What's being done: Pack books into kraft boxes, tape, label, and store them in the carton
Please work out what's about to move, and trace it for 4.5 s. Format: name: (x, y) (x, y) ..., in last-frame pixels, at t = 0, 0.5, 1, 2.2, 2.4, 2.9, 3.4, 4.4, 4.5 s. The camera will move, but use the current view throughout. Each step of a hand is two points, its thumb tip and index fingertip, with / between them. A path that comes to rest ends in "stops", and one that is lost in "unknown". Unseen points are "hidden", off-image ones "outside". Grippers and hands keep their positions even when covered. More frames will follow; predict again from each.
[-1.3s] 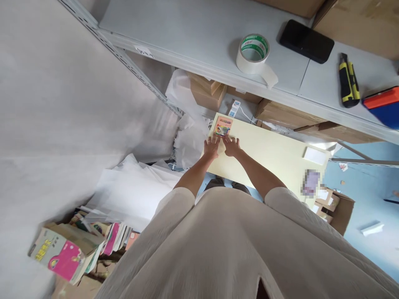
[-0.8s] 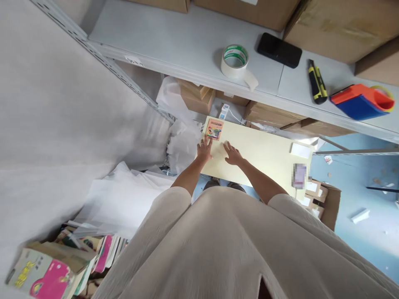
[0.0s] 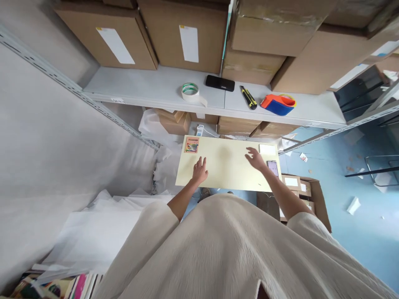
orange and blue tape dispenser: (278, 104) (276, 104) (279, 117) (259, 165) (259, 165) (262, 168) stops
left hand: (208, 171)/(205, 158) (216, 172)/(213, 158) (227, 172)/(225, 160) (228, 173)/(227, 166) (228, 173)/(227, 165) (218, 189)/(213, 182) (201, 208)/(195, 202) (156, 247)/(146, 235) (155, 246)/(146, 233)
right hand: (245, 154)/(245, 147) (279, 108)/(281, 102) (277, 130)/(278, 122) (256, 170)/(257, 169) (260, 167)/(258, 167) (244, 169)/(242, 170) (222, 181)/(222, 183) (171, 225)/(169, 225) (165, 226)/(162, 226)

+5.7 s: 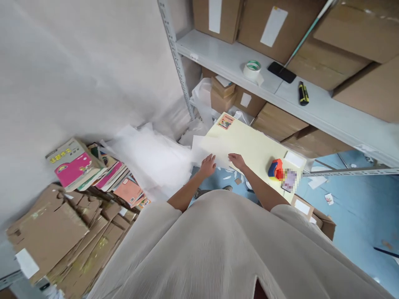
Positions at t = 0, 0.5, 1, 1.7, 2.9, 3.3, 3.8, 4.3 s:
small orange book: (225, 121) (225, 121) (225, 121) (225, 121) (227, 121) (235, 124) (243, 148) (242, 148)
white foam wrapping sheet: (211, 151) (230, 154) (238, 153) (236, 152) (240, 154) stops
left hand: (215, 164)/(216, 156) (228, 164)/(229, 157) (228, 159)/(231, 155) (223, 148)/(226, 145) (219, 125)/(219, 124) (225, 128)/(226, 129) (233, 152)/(236, 148) (231, 157)/(237, 153)
right hand: (228, 156)/(227, 156) (250, 161)/(248, 160) (253, 161)/(253, 159) (244, 157)/(244, 154) (233, 144)/(232, 143) (240, 138)/(239, 140) (244, 156)/(244, 157) (248, 161)/(249, 159)

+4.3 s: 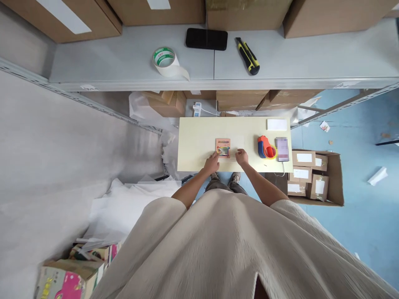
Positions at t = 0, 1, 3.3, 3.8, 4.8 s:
small orange book: (223, 148) (221, 147) (211, 146) (211, 145) (188, 133)
white foam wrapping sheet: (224, 148) (224, 144) (211, 146) (211, 145) (189, 133)
left hand: (218, 163)/(221, 153) (214, 161)/(219, 152) (203, 149)/(203, 147) (204, 150)/(205, 149) (186, 140)/(185, 135)
right hand: (236, 154)/(236, 151) (222, 154)/(223, 150) (217, 151)/(218, 150) (217, 151)/(218, 149) (193, 141)/(195, 137)

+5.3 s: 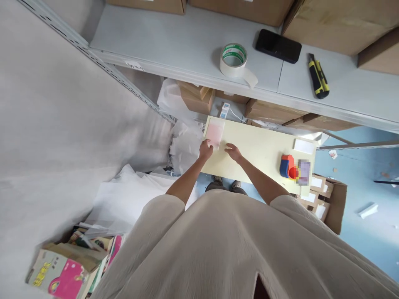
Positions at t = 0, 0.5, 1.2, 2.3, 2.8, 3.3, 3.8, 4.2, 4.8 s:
kraft cardboard box: hidden hidden outside outside outside outside outside outside (200, 210)
left hand: (211, 147)/(211, 140) (219, 161)/(220, 154) (223, 201)/(222, 194) (155, 281)/(151, 275) outside outside outside outside (204, 223)/(200, 210)

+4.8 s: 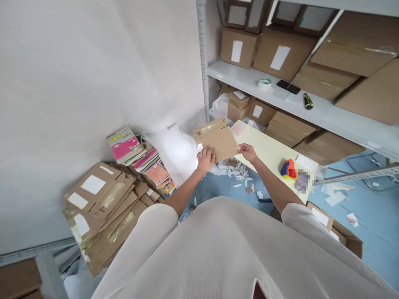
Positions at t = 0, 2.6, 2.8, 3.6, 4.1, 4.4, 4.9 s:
kraft cardboard box: (216, 140) (266, 136) (268, 134) stops
right hand: (236, 149)/(238, 148) (279, 148)/(278, 150) (282, 145)/(281, 147) (277, 140)/(284, 138) (276, 141)/(277, 138) (278, 140)/(276, 141) (277, 141)/(285, 135)

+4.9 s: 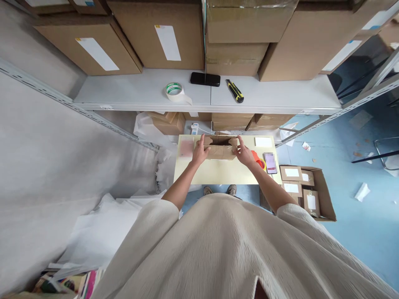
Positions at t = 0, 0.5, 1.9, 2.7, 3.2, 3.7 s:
orange and blue tape dispenser: (258, 160) (258, 160) (255, 159) (255, 159) (245, 139) (229, 135)
left hand: (209, 148)/(203, 134) (210, 146)/(208, 139) (218, 152)/(220, 143) stops
right hand: (234, 150)/(237, 137) (234, 147)/(234, 142) (251, 162)/(254, 162) (256, 163)/(255, 163) (255, 136)/(253, 141) (229, 143)/(235, 136)

